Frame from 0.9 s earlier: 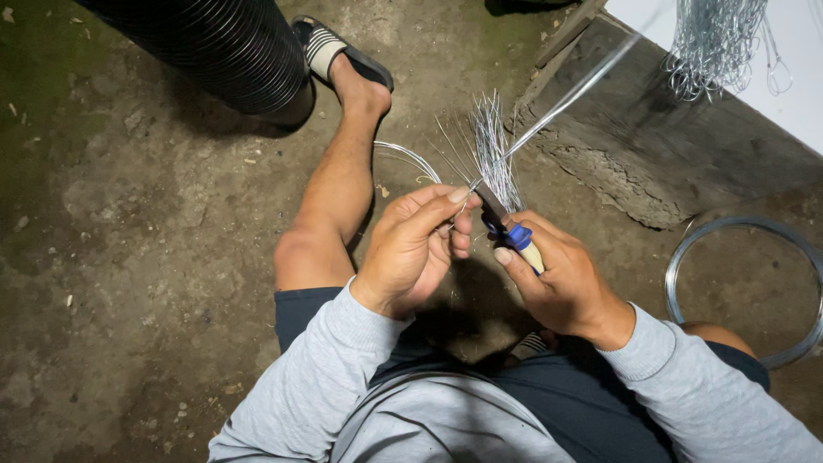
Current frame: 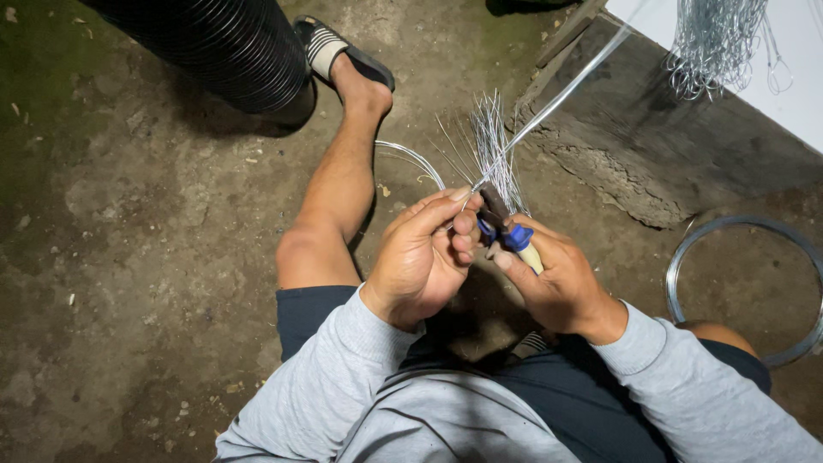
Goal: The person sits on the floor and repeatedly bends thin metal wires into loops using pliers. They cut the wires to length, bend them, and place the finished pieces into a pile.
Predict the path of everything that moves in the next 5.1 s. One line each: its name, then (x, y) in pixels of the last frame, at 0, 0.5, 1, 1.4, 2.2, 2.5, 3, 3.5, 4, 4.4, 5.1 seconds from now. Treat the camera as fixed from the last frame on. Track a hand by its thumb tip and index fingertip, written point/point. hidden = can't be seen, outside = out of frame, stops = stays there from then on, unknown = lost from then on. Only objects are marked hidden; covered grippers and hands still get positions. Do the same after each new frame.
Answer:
pliers with blue and cream handles: (513, 234) (516, 238) (517, 241) (518, 238) (816, 123) (812, 122) (797, 125) hidden hidden hidden hidden
small bunch of straightened silver wires: (550, 108) (552, 109) (540, 106) (543, 98) (629, 48) (706, 30) hidden hidden hidden hidden hidden
left hand: (454, 199)/(470, 200) (457, 198)/(472, 205) (456, 203)/(471, 210) (457, 203)/(470, 207) (589, 140)/(594, 140) (686, 77)/(682, 83) (699, 47)/(674, 54) (450, 198)/(446, 201) (421, 274)/(420, 275) (430, 269)/(428, 271) (443, 272)/(437, 272)
right hand: (498, 257)/(501, 246) (500, 255)/(501, 237) (501, 257)/(502, 239) (505, 254)/(507, 237) (787, 140)/(809, 151) (764, 139)/(799, 146) (761, 145)/(792, 150) unknown

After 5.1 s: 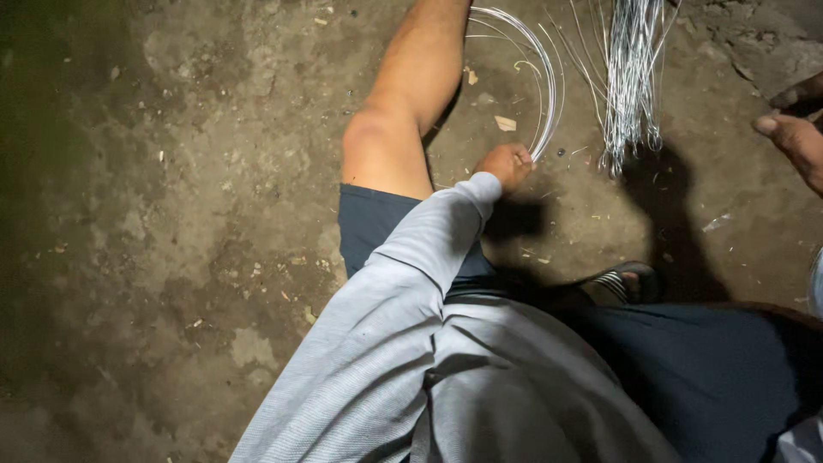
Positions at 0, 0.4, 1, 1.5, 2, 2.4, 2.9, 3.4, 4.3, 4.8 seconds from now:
thin curved silver wire length: hidden (560, 74) (816, 73) outside outside outside outside outside (509, 12) (673, 2)
left hand: (532, 166)/(524, 164) (537, 149)/(533, 148) (626, 204)/(628, 199) (597, 180)/(611, 165) (594, 182)/(597, 169) (612, 226)/(629, 215) (539, 78)/(559, 83) (383, 13)/outside (508, 43)/(559, 50) (602, 99)/(640, 42)
right hand: (752, 117)/(773, 112) (763, 127)/(791, 108) (780, 83)/outside outside outside outside (805, 52)/(756, 43) (705, 109)/(675, 83) (534, 150)/(532, 138) (659, 49)/(639, 54)

